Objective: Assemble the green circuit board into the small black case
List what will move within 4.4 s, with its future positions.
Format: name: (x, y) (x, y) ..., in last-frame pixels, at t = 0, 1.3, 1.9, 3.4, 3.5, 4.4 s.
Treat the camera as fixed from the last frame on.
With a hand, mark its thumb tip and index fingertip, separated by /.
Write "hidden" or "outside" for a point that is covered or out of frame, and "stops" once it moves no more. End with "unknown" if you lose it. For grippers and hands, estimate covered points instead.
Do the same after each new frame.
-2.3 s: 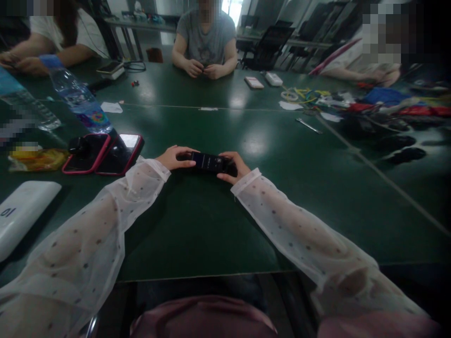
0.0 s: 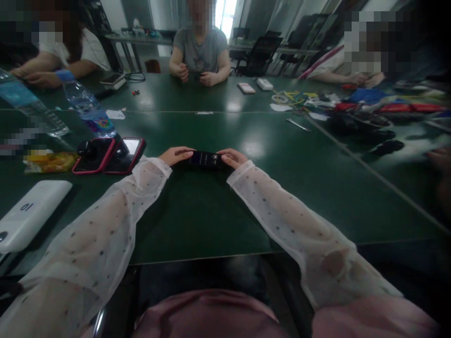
small black case: (206, 160) (203, 183) (205, 191) (239, 178) (240, 177) (236, 186)
left hand: (194, 153)/(196, 151) (188, 175)/(188, 177) (200, 209)/(186, 180) (193, 202)/(189, 177) (193, 202)/(188, 178) (189, 199)/(185, 177)
right hand: (221, 157)/(218, 154) (221, 181)/(217, 177) (211, 202)/(216, 179) unknown

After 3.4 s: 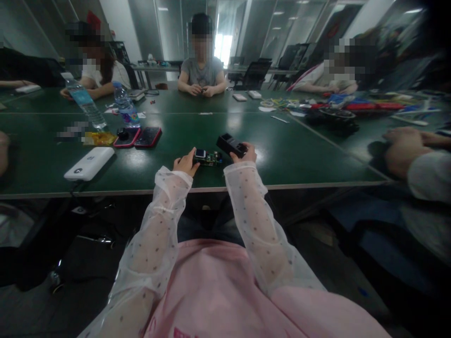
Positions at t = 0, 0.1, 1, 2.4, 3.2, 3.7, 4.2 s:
small black case: (230, 147) (231, 147) (228, 152) (227, 144) (207, 150) (205, 156) (205, 156)
left hand: (198, 164)/(194, 148) (197, 163)/(194, 148) (194, 162)/(192, 148) (194, 163)/(191, 149) (194, 166)/(184, 141) (195, 165)/(189, 146) (195, 165)/(190, 146)

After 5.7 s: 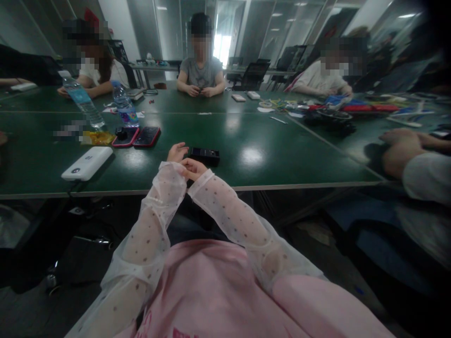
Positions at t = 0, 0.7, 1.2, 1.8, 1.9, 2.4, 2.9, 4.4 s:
small black case: (204, 156) (204, 156) (205, 156) (206, 155) (206, 154) (206, 153) (206, 154) (228, 143)
left hand: (186, 150)/(185, 144) (166, 138)/(170, 129) (191, 154)/(188, 148) (200, 165)/(193, 146) (200, 164)/(193, 146) (198, 163)/(193, 144) (197, 167)/(193, 147) (197, 166)/(193, 150)
right hand: (178, 170)/(178, 169) (176, 173)/(181, 174) (214, 155)/(216, 150) (212, 164)/(213, 148) (212, 164)/(213, 148) (212, 163)/(213, 146) (212, 164)/(214, 147) (227, 153)/(238, 143)

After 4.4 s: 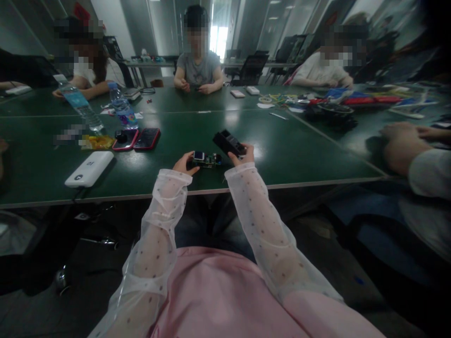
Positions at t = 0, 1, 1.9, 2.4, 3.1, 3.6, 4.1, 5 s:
small black case: (229, 145) (229, 150) (209, 150) (207, 157) stops
right hand: (228, 154)/(239, 144) (231, 159)/(240, 149) (216, 159)/(221, 141) (215, 166)/(214, 149) (215, 166)/(214, 149) stops

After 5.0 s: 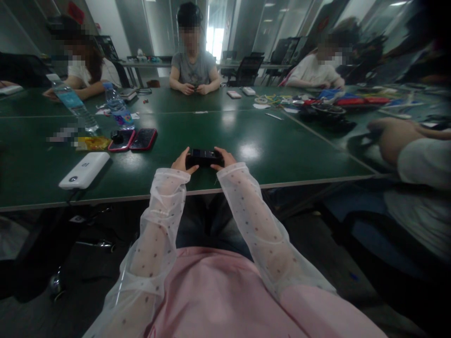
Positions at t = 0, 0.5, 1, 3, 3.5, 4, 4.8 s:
small black case: (204, 158) (205, 158) (209, 148) (228, 150) (214, 146) (207, 152) (205, 158)
right hand: (213, 167)/(214, 147) (213, 166)/(214, 149) (215, 159)/(221, 143) (229, 159)/(238, 147) (218, 152)/(225, 141) (214, 158)/(218, 146) (210, 167)/(214, 148)

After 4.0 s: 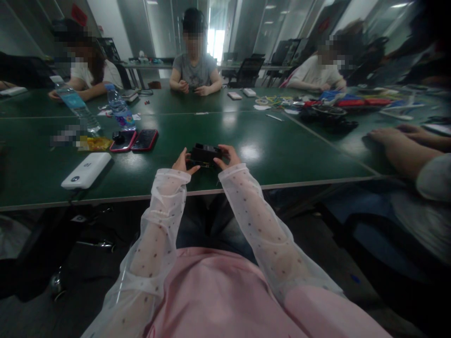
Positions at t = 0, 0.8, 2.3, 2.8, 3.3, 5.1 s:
small black case: (207, 153) (205, 158) (205, 159) (222, 143) (231, 146) (204, 159)
right hand: (215, 159)/(218, 147) (211, 168)/(215, 149) (211, 167)/(214, 152) (221, 153)/(232, 141) (229, 156)/(239, 147) (217, 158)/(220, 145)

